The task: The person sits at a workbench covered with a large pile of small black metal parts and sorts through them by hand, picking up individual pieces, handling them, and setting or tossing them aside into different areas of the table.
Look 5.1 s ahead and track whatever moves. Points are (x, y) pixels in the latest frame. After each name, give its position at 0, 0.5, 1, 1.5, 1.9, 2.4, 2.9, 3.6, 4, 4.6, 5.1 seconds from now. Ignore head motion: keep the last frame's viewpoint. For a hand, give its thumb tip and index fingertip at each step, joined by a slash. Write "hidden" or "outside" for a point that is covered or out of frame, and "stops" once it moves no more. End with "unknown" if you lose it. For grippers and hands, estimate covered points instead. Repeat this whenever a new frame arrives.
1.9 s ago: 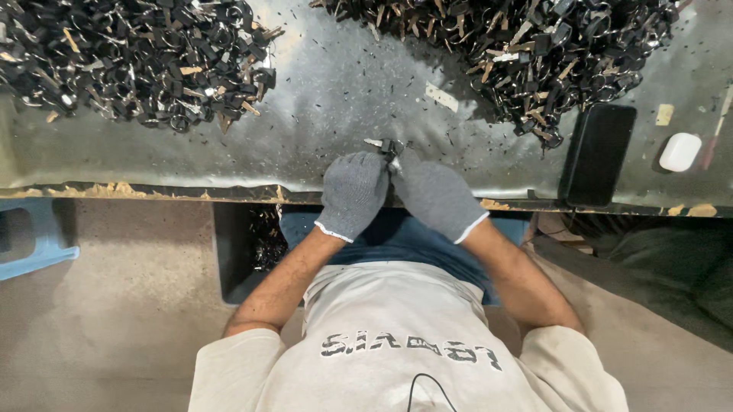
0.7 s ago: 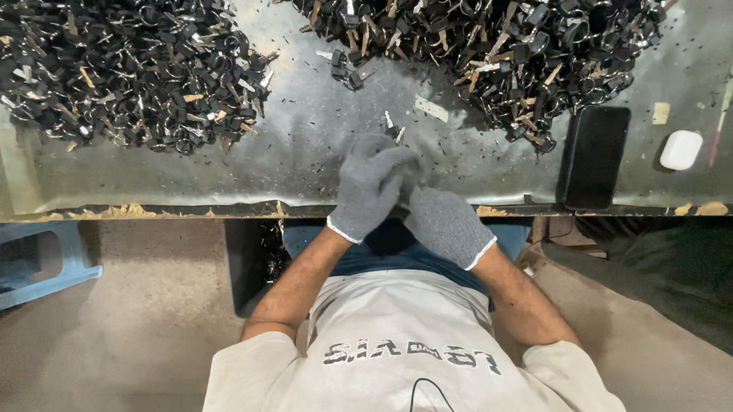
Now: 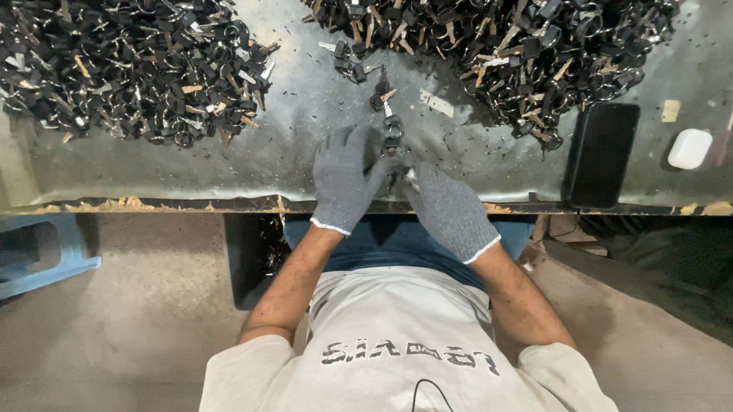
black-headed keys on a ring: (393, 133) (404, 149) (403, 153) (407, 166) (400, 144) (401, 144) (405, 146) (401, 139) (403, 140) (402, 153) (405, 155)
left hand: (391, 161)/(371, 130) (385, 170)/(387, 159) (387, 169)/(387, 160) (401, 159)/(420, 139) (389, 164)/(392, 145) (387, 174)/(393, 155) (389, 170)/(393, 156) (388, 169)/(396, 148) (388, 166)/(388, 149) (389, 184)/(389, 176) (392, 179)/(388, 177)
right hand: (407, 188)/(421, 172) (408, 177)/(420, 161) (409, 172)/(419, 160) (403, 202)/(414, 186) (407, 178)/(419, 147) (415, 177)/(421, 157) (414, 169)/(424, 160) (411, 175)/(419, 163) (408, 166)/(421, 137) (402, 184)/(411, 177) (412, 178)/(423, 173)

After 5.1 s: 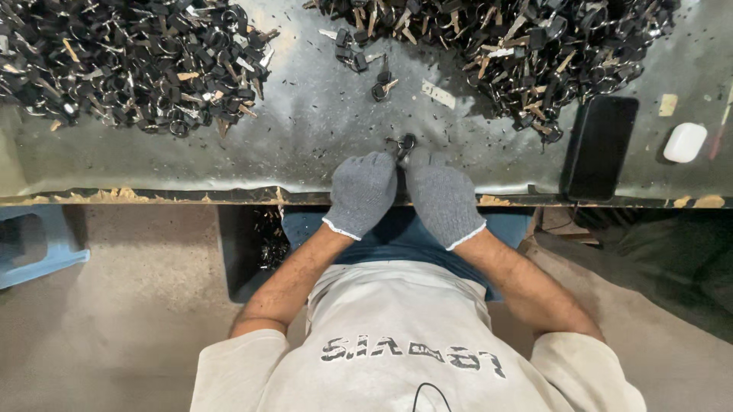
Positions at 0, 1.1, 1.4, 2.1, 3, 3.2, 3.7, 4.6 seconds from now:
black-headed keys on a ring: (383, 86) (383, 86) (383, 86) hidden (401, 140) (402, 139) (403, 147) (404, 139)
left hand: (391, 171)/(387, 169) (421, 150)/(415, 136) (398, 145)/(390, 133) (402, 125)/(414, 96) (387, 157)/(384, 142) (387, 159)/(390, 143) (391, 160)/(390, 144) (385, 163)/(387, 132)
right hand: (410, 170)/(422, 166) (415, 184)/(424, 163) (409, 179)/(422, 145) (406, 181)/(421, 159) (405, 171)/(419, 151) (410, 165)/(419, 152) (416, 166)/(429, 148) (411, 162)/(420, 153)

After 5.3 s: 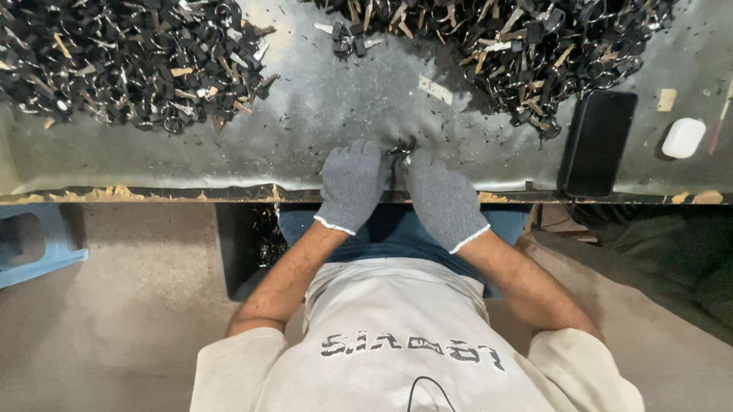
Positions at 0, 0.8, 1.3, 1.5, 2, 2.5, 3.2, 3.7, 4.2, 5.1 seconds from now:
black-headed keys on a ring: (402, 150) (404, 138) (408, 137) (404, 134) (403, 133) (402, 131) (397, 131) (393, 142) (369, 136) (242, 123)
black-headed keys on a ring: (359, 45) (359, 45) (359, 45) (359, 45) (359, 45) (359, 45) (359, 45) (359, 45) (359, 45) (392, 144)
left hand: (385, 162)/(378, 157) (398, 170)/(387, 168) (394, 149)/(389, 131) (389, 152)/(383, 142) (383, 159)/(388, 147) (385, 160)/(387, 149) (381, 162)/(385, 133) (384, 169)/(382, 163) (357, 144)/(352, 144) (385, 159)/(374, 137)
right hand: (408, 172)/(421, 162) (409, 167)/(422, 134) (413, 171)/(427, 149) (402, 169)/(415, 145) (411, 162)/(420, 137) (399, 162)/(409, 146) (395, 158)/(407, 139) (409, 170)/(417, 154) (405, 169)/(418, 144) (401, 179)/(415, 149)

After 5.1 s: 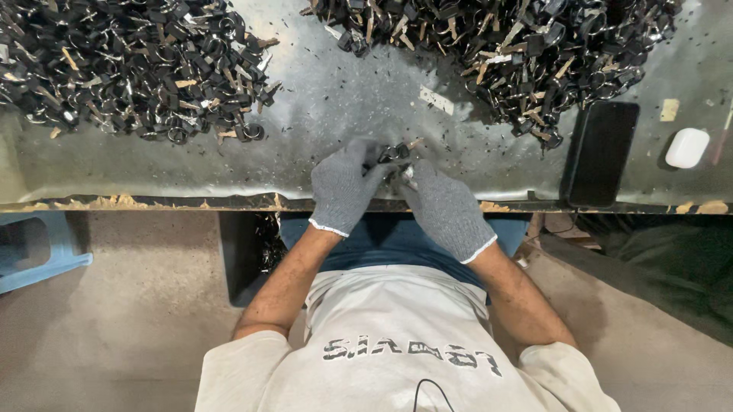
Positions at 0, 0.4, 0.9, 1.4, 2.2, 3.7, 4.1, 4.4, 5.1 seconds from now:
left hand: (387, 167)/(376, 146) (380, 173)/(380, 163) (383, 171)/(383, 163) (377, 175)/(378, 148) (379, 173)/(373, 169) (381, 171)/(378, 154) (378, 174)/(380, 160) (380, 176)/(383, 161) (382, 176)/(376, 173)
right hand: (402, 187)/(417, 158) (407, 178)/(412, 172) (404, 172)/(413, 156) (402, 172)/(412, 165) (405, 185)/(417, 167) (403, 184)/(416, 168) (401, 184)/(412, 149) (400, 177)/(410, 162) (414, 191)/(418, 177)

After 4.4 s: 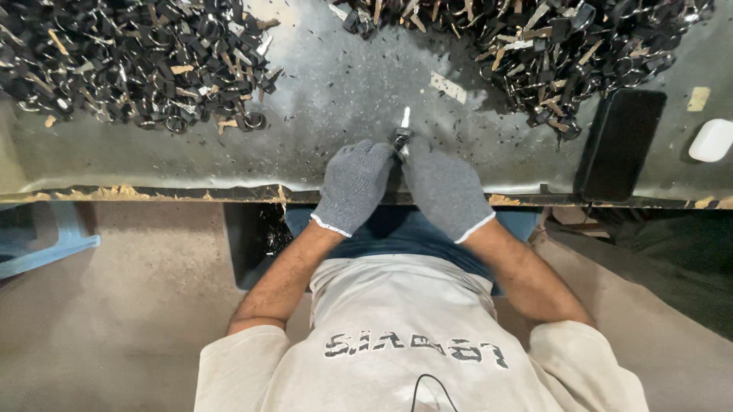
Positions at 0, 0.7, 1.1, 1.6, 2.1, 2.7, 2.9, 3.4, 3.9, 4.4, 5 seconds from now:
black-headed keys on a ring: (402, 137) (404, 150) (401, 148) (407, 137) (407, 137) (227, 129) stops
black-headed keys on a ring: (355, 22) (355, 22) (355, 22) (355, 22) (355, 22) (368, 29) (438, 164) (407, 129) (408, 134) (412, 129) (403, 151)
left hand: (387, 164)/(390, 149) (389, 164)/(383, 162) (390, 173)/(385, 171) (387, 165)/(382, 154) (390, 162)/(389, 152) (373, 40)/(366, 21) (421, 158)/(420, 148) (391, 155)/(388, 143) (391, 157)/(393, 144) (387, 158)/(396, 137) (395, 164)/(385, 168)
right hand: (408, 165)/(418, 149) (422, 179)/(426, 165) (409, 170)/(422, 153) (409, 173)/(423, 160) (410, 162)/(423, 149) (403, 168)/(416, 134) (418, 193)/(426, 175) (403, 165)/(414, 152) (415, 157)/(423, 146) (402, 167)/(413, 150) (415, 166)/(429, 157)

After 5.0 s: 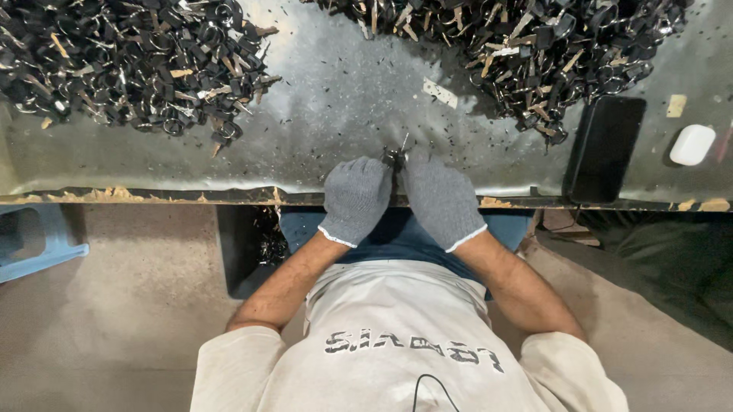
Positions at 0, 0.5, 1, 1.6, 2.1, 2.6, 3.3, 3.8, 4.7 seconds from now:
black-headed keys on a ring: (396, 157) (388, 150) (399, 141) (387, 144) (389, 151) (387, 142) (402, 140) (401, 136) (403, 148)
left hand: (389, 170)/(379, 174) (386, 174)/(377, 174) (392, 158)/(390, 142) (381, 164)/(381, 150) (383, 169)/(382, 157) (382, 164)/(385, 147) (385, 164)/(383, 144) (379, 166)/(385, 141) (385, 171)/(379, 171)
right hand: (409, 173)/(422, 163) (394, 176)/(405, 140) (415, 174)/(432, 153) (397, 170)/(410, 150) (397, 177)/(410, 167) (406, 165)/(415, 154) (405, 167)/(417, 155) (393, 174)/(404, 154) (405, 174)/(417, 156)

